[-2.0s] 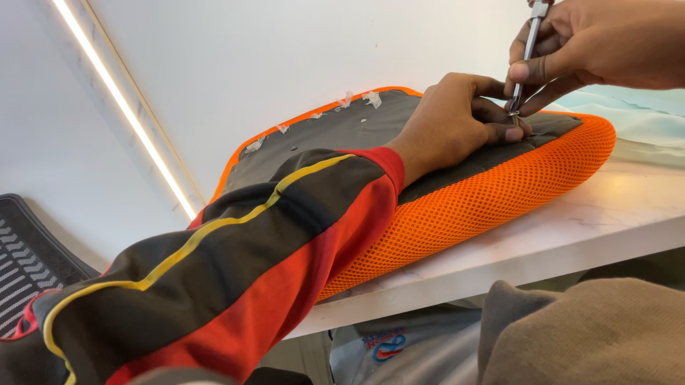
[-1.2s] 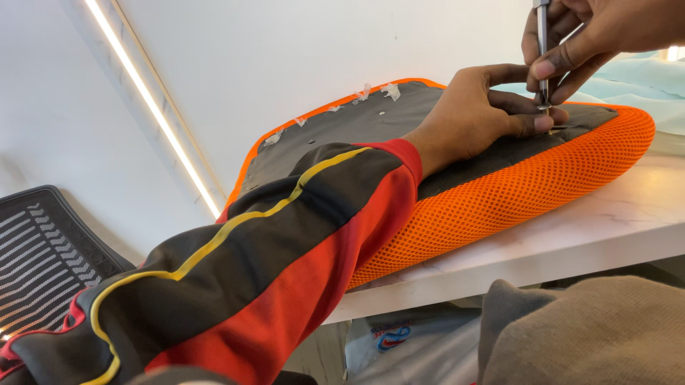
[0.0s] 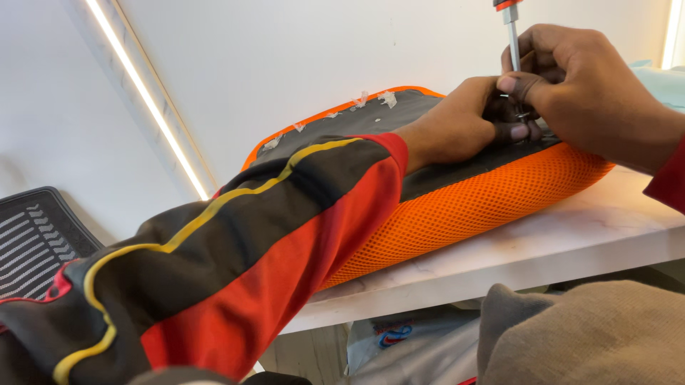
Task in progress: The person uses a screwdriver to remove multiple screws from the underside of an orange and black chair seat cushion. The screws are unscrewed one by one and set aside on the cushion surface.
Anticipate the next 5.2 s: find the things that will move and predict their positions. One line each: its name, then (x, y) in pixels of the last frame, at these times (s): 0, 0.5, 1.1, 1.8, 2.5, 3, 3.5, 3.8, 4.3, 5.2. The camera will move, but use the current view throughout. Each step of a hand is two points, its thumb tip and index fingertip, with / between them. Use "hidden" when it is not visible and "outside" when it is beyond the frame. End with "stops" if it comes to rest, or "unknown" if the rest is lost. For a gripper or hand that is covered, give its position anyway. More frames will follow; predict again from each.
red and black screwdriver: (508, 9) (401, 45) (406, 48) (415, 46) (412, 47) (405, 48) (416, 45) (411, 48) (428, 54) (403, 57)
orange and black seat cushion: (420, 178) (383, 190) (377, 192) stops
silver screw: (524, 122) (445, 153) (440, 157) (436, 159) (436, 160) (444, 157) (438, 158) (439, 160) stops
left hand: (524, 128)/(539, 107) (440, 161)/(447, 141) (433, 164)/(438, 146) (445, 171)/(441, 137) (440, 168)/(447, 138) (450, 167)/(444, 130) (441, 167)/(441, 155) (441, 170)/(448, 150) (442, 171)/(450, 136) (442, 168)/(447, 150)
right hand: (506, 80)/(507, 74) (417, 116)/(416, 116) (420, 112)/(408, 116) (422, 114)/(411, 118) (426, 110)/(402, 110) (422, 111)/(413, 114) (413, 124)/(419, 116) (419, 113)/(406, 109) (432, 94)/(422, 93) (407, 121)/(410, 81)

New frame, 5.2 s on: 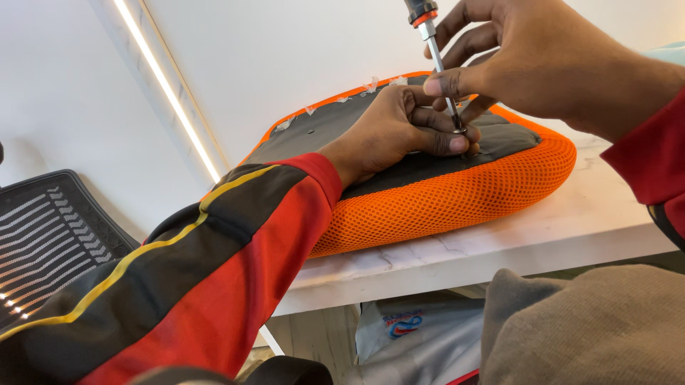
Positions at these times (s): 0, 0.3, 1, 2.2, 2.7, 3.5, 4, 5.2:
red and black screwdriver: (424, 18) (420, 19) (447, 11) (444, 12) (439, 13) (437, 8) (425, 20) (444, 22)
left hand: (461, 145)/(468, 126) (457, 141)/(467, 121) (452, 141)/(478, 107) (466, 148)/(459, 121) (456, 139)/(476, 107) (457, 139)/(454, 113) (458, 142)/(460, 121) (470, 159)/(457, 135)
right hand: (425, 91)/(430, 47) (451, 71)/(428, 49) (451, 62)/(434, 54) (448, 62)/(436, 49) (443, 65)/(433, 53) (448, 63)/(440, 52) (440, 75)/(431, 62) (452, 86)/(438, 93)

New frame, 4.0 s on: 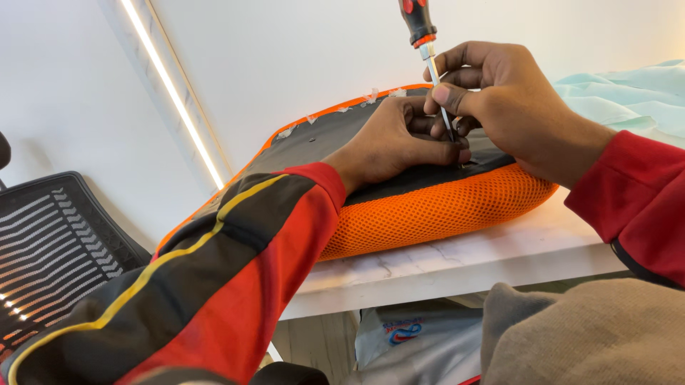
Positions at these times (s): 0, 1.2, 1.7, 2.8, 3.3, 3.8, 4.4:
red and black screwdriver: (424, 38) (442, 41) (439, 33) (442, 44) (463, 110) outside outside
silver screw: (457, 152) (463, 165) (475, 174) (478, 235) (498, 261) (486, 122) (477, 65)
left hand: (454, 154)/(457, 134) (466, 171)/(454, 148) (479, 182)/(471, 147) (487, 176)/(485, 135) (491, 219)/(478, 176) (492, 93)/(476, 60) (485, 58)/(464, 43)
right hand: (438, 90)/(429, 78) (450, 101)/(436, 108) (449, 102)/(440, 113) (456, 141)/(457, 133) (470, 194)/(473, 179) (467, 53)/(456, 48) (459, 5)/(451, 15)

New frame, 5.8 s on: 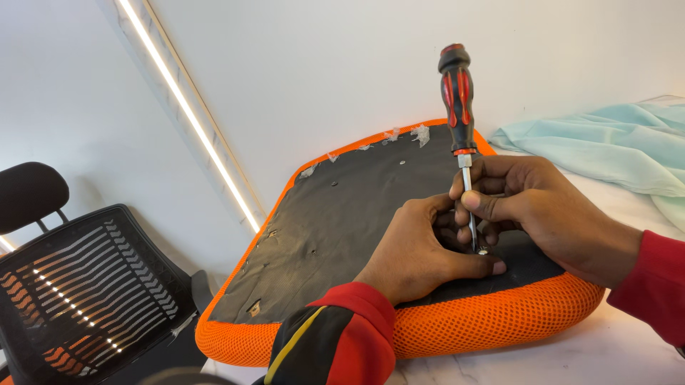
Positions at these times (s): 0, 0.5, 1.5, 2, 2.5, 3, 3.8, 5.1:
red and black screwdriver: (463, 145) (470, 133) (495, 125) (492, 126) (427, 141) (454, 153) (516, 166) (472, 123)
orange and black seat cushion: (385, 230) (385, 230) (385, 230) (374, 244) (360, 256) (360, 259) (461, 241) (515, 226)
silver screw: (482, 252) (483, 251) (490, 255) (443, 270) (380, 316) (380, 316) (380, 316) (384, 227)
left hand: (497, 270)/(483, 239) (495, 269)/(487, 230) (486, 266)/(506, 234) (444, 286)/(469, 228) (254, 258)/(220, 247) (268, 266)/(215, 275) (327, 195)/(317, 169) (399, 233)/(394, 224)
right hand: (464, 196)/(456, 202) (461, 196)/(461, 196) (491, 192)/(480, 184) (474, 189)/(463, 186) (413, 188)/(410, 189) (435, 194)/(432, 197) (513, 224)/(506, 222) (452, 158)/(448, 170)

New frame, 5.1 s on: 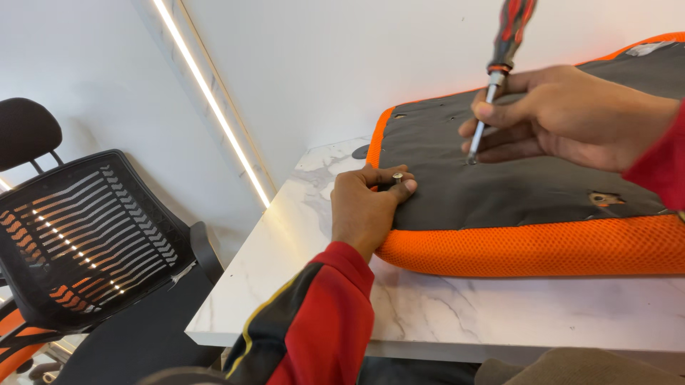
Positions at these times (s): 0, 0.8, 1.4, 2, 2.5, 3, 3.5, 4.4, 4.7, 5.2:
red and black screwdriver: (501, 62) (422, 84) (392, 86) (405, 82) (414, 84) (409, 85) (396, 87) (414, 83) stops
orange and black seat cushion: (541, 171) (534, 158) stops
silver screw: (398, 180) (410, 187) (412, 188) stops
left hand: (414, 184)/(409, 176) (425, 197)/(410, 188) (428, 190)/(414, 189) (427, 185)/(416, 190) (428, 197)/(415, 191) (432, 196)/(415, 189) (433, 191)/(417, 180) (429, 199)/(417, 191) (430, 196)/(415, 187) (429, 198)/(416, 186)
right hand: (476, 103)/(470, 117) (409, 127)/(401, 129) (403, 137)/(391, 132) (410, 138)/(390, 125) (414, 139)/(396, 134) (412, 144)/(398, 137) (409, 151)/(404, 137) (412, 139)/(396, 126) (410, 141)/(406, 133) (413, 135)/(396, 128)

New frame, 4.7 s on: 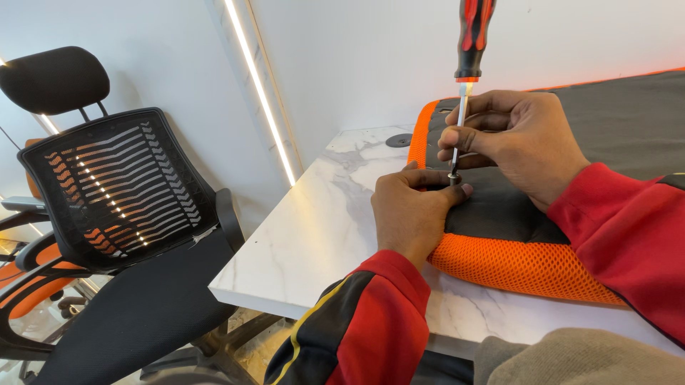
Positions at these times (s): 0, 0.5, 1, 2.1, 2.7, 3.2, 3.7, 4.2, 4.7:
red and black screwdriver: (469, 68) (471, 69) (458, 70) (461, 71) (475, 70) (467, 70) (469, 70) (448, 73) (450, 74)
left hand: (467, 190)/(450, 179) (465, 191)/(452, 178) (469, 185)/(447, 185) (468, 186)/(464, 172) (464, 187)/(449, 187) (458, 185)/(462, 179) (467, 193)/(456, 179) (467, 188)/(452, 186) (459, 187)/(452, 178)
right hand: (455, 130)/(451, 122) (460, 124)/(442, 115) (453, 137)/(450, 121) (451, 141)/(445, 117) (460, 131)/(444, 116) (459, 135)/(447, 118) (455, 138)/(448, 121) (456, 136)/(444, 121) (457, 138)/(436, 121)

